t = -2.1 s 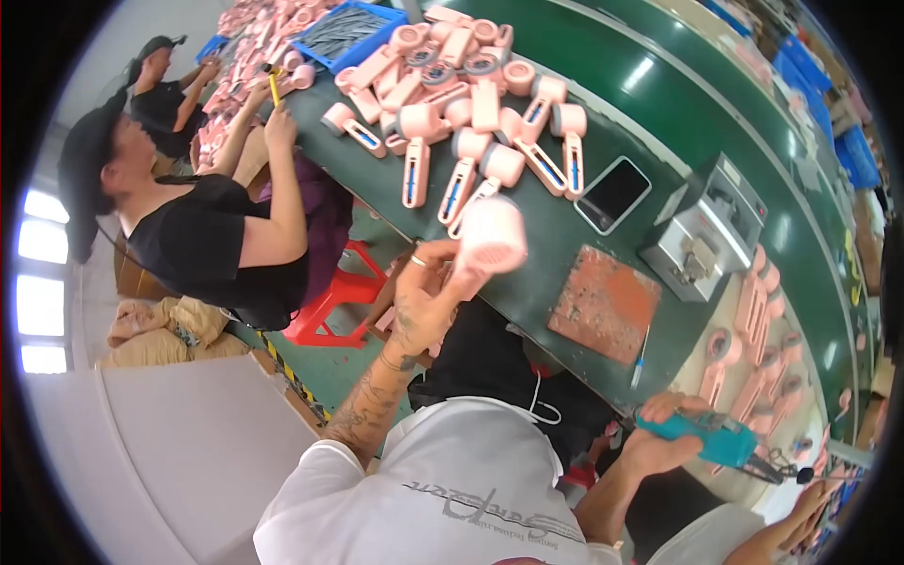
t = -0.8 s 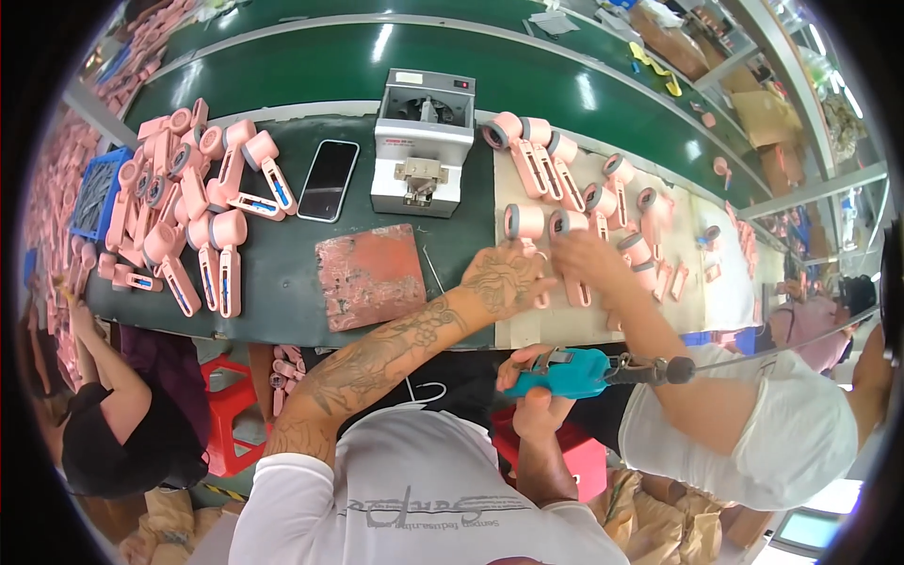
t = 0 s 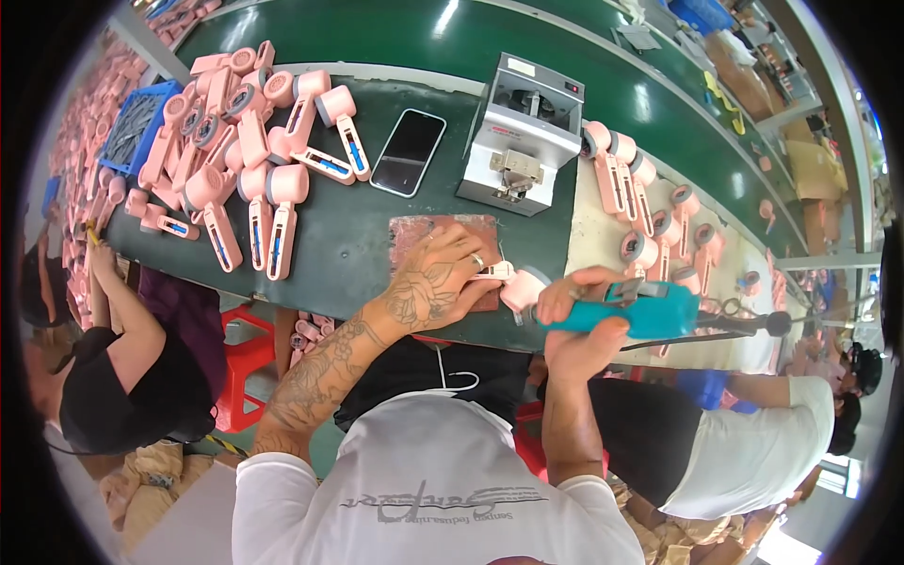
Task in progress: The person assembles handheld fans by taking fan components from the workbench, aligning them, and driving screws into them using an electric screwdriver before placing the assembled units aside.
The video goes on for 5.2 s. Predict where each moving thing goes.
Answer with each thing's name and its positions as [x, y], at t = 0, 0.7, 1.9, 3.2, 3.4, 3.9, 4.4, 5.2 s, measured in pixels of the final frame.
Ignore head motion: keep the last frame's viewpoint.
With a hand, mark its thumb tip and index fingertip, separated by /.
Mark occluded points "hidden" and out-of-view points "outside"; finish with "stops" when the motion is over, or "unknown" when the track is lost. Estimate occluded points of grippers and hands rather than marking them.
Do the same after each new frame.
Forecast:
teal electric screwdriver: [636, 311] [594, 147] [590, 187] [589, 236] [589, 236] [632, 362] [605, 343] [598, 343]
pink handheld fan: [506, 282] [495, 254] [492, 256] [492, 250] [494, 254] [419, 262] [153, 246] [145, 216]
left hand: [494, 284]/[493, 264] [498, 272]/[495, 236] [492, 267]/[483, 235] [485, 263]/[490, 236] [483, 264]/[489, 239] [409, 288]/[408, 258] [169, 253]/[148, 254] [143, 231]/[141, 218]
right hand: [629, 333]/[576, 275] [563, 144]/[549, 139] [557, 181]/[541, 175] [553, 239]/[538, 230] [553, 239]/[539, 230] [633, 387]/[585, 332] [604, 363]/[565, 318] [596, 363]/[561, 316]

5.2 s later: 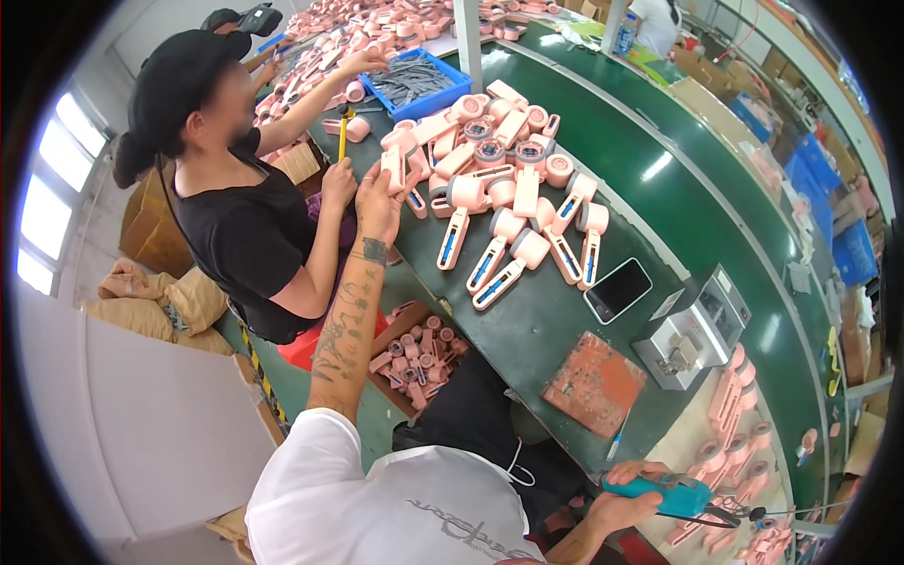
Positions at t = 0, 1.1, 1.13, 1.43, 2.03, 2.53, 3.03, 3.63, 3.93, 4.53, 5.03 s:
teal electric screwdriver: [665, 494] [651, 545] [651, 543] [671, 516] [711, 432] [710, 428] [708, 428] [709, 431] [719, 430] [736, 359] [717, 394]
pink handheld fan: [705, 465] [710, 465] [710, 464] [688, 445] [635, 408] [631, 412] [633, 414] [637, 414] [637, 415] [644, 394] [641, 397]
left hand: [388, 167]/[389, 155] [693, 487]/[685, 464] [693, 482]/[685, 460] [656, 443]/[668, 432] [616, 415]/[625, 398] [615, 415]/[616, 401] [613, 420]/[615, 406] [618, 421]/[629, 406] [620, 416]/[627, 404] [625, 407]/[640, 384] [626, 407]/[637, 384]
right hand: [660, 504]/[650, 466] [633, 547]/[639, 513] [634, 547]/[640, 513] [657, 513]/[656, 487] [704, 435]/[692, 394] [696, 427]/[687, 391] [691, 427]/[688, 389] [694, 429]/[686, 393] [712, 431]/[700, 386] [721, 348]/[711, 343] [700, 382]/[690, 369]

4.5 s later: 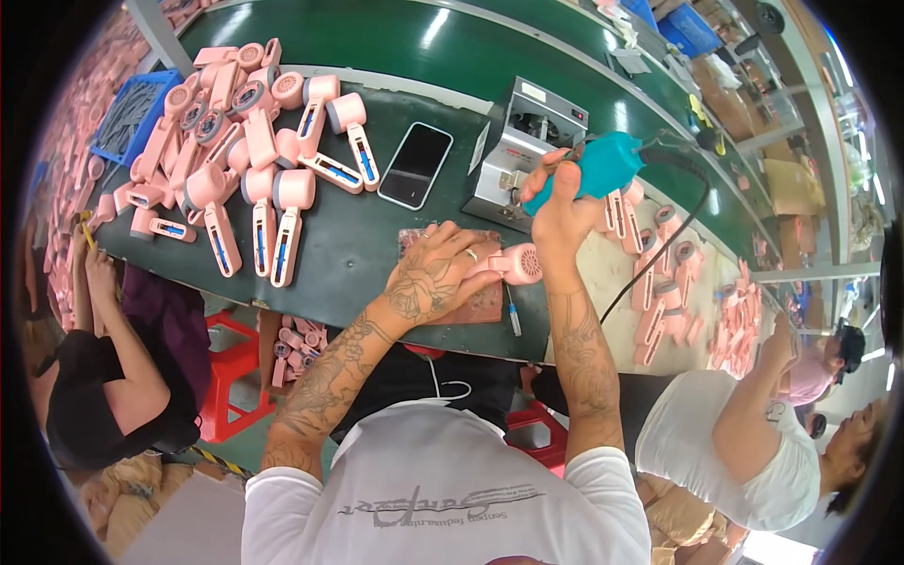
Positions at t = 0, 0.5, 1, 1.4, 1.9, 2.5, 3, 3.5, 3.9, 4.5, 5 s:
teal electric screwdriver: [593, 169] [591, 219] [581, 210] [601, 179] [605, 242] [539, 240] [649, 328] [596, 336] [627, 375] [626, 366] [612, 361]
pink handheld fan: [501, 263] [500, 268] [497, 266] [502, 267] [502, 262] [477, 274] [486, 270] hidden hidden hidden hidden
pink handheld fan: [598, 185] [598, 185] [598, 185] [598, 185] [598, 185] [598, 185] [598, 185] [598, 185] [598, 185] [607, 220] [605, 260]
pink handheld fan: [617, 193] [617, 193] [617, 193] [617, 193] [617, 193] [617, 193] [617, 193] [617, 193] [617, 193] [620, 233] [615, 279]
pink handheld fan: [634, 207] [634, 207] [634, 207] [634, 207] [634, 207] [634, 207] [634, 207] [634, 207] [634, 207] [623, 263] [618, 305]
left hand: [495, 280]/[497, 247] [496, 280]/[493, 249] [495, 278]/[479, 252] [486, 275]/[495, 248] [484, 274]/[496, 245] [479, 275]/[487, 248] [460, 287]/[469, 270] [189, 136]/[178, 116] [610, 272]/[617, 235] [593, 297]/[611, 274] [593, 298]/[595, 262]
right hand: [567, 167]/[552, 166] [560, 219]/[541, 206] [548, 206]/[534, 208] [575, 167]/[561, 161] [577, 239]/[553, 219] [503, 250]/[509, 242] [643, 329]/[603, 299] [596, 355]/[562, 324] [614, 393]/[584, 351] [606, 384]/[591, 345] [589, 374]/[579, 347]

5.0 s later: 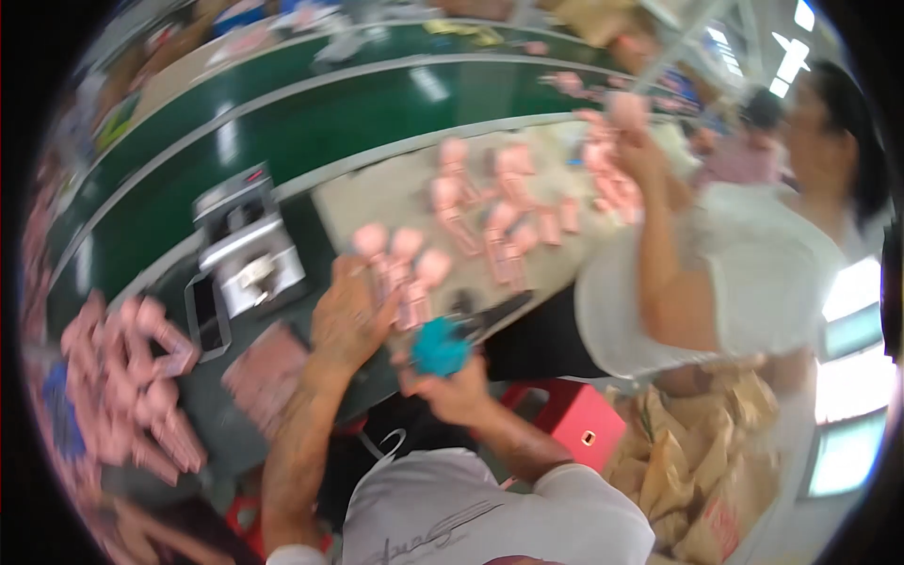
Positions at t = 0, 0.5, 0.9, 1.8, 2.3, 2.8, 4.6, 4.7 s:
teal electric screwdriver: [439, 347] [456, 355] [448, 350] [252, 227] [271, 255] [275, 276] [286, 292] [297, 283]
pink handheld fan: [373, 260] [372, 262] [359, 272] [281, 350] [280, 351] [279, 354] [267, 359] [274, 355]
left hand: [394, 299]/[371, 269] [406, 279]/[368, 268] [376, 294]/[360, 282] [299, 362]/[279, 332] [297, 359]/[278, 333] [299, 358]/[279, 342] [279, 366]/[268, 348] [287, 365]/[276, 349]
right hand: [409, 385]/[403, 357] [438, 387]/[418, 353] [428, 382]/[411, 349] [227, 250]/[234, 242] [241, 277]/[249, 272] [248, 302]/[258, 300] [261, 317]/[269, 312] [273, 317]/[281, 309]

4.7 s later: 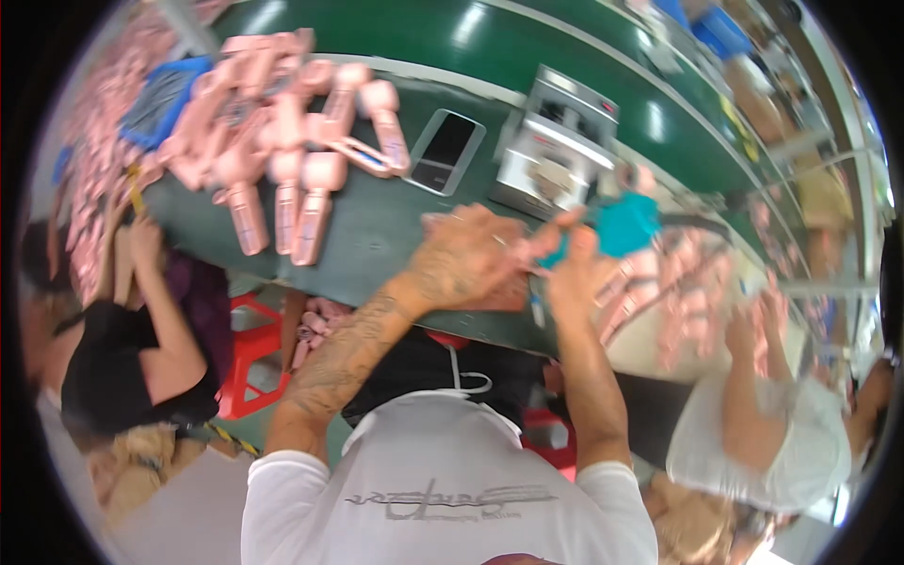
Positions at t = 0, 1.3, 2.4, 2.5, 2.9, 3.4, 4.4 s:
teal electric screwdriver: [610, 230] [647, 393] [630, 167] [620, 166] [624, 212] [610, 204] [629, 233]
pink handheld fan: [624, 277] [630, 263] [534, 255] stops
left hand: [511, 265]/[510, 244] [623, 284]/[616, 256] [528, 268]/[527, 236] [525, 266]/[525, 234] [526, 268]/[525, 236] [526, 266]/[514, 240] [516, 263]/[521, 238]
right hand: [570, 232]/[566, 228] [633, 410]/[610, 363] [600, 154]/[586, 154] [595, 158]/[581, 160] [597, 203]/[578, 194] [581, 198]/[566, 196] [602, 225]/[581, 211]

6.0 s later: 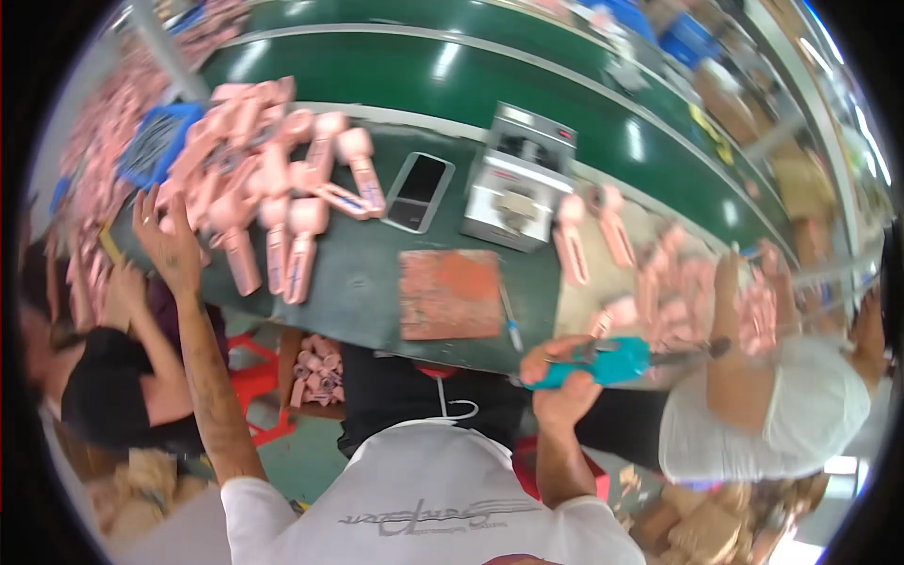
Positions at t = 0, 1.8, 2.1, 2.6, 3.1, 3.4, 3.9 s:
teal electric screwdriver: [596, 364] [596, 187] [583, 194] [578, 233] [578, 219] [620, 215] [629, 379]
pink handheld fan: [571, 234] [511, 288] [503, 281] [501, 285] [502, 283] [509, 287] [506, 311]
left hand: [174, 198]/[152, 190] [504, 301]/[502, 273] [501, 297]/[499, 265] [503, 299]/[493, 272] [502, 297]/[490, 266] [503, 302]/[501, 275] [480, 323]/[483, 301]
right hand: [586, 384]/[555, 346] [572, 181]/[557, 177] [555, 192]/[543, 193] [549, 230]/[535, 228] [552, 217]/[538, 213] [603, 210]/[573, 192] [634, 400]/[598, 345]

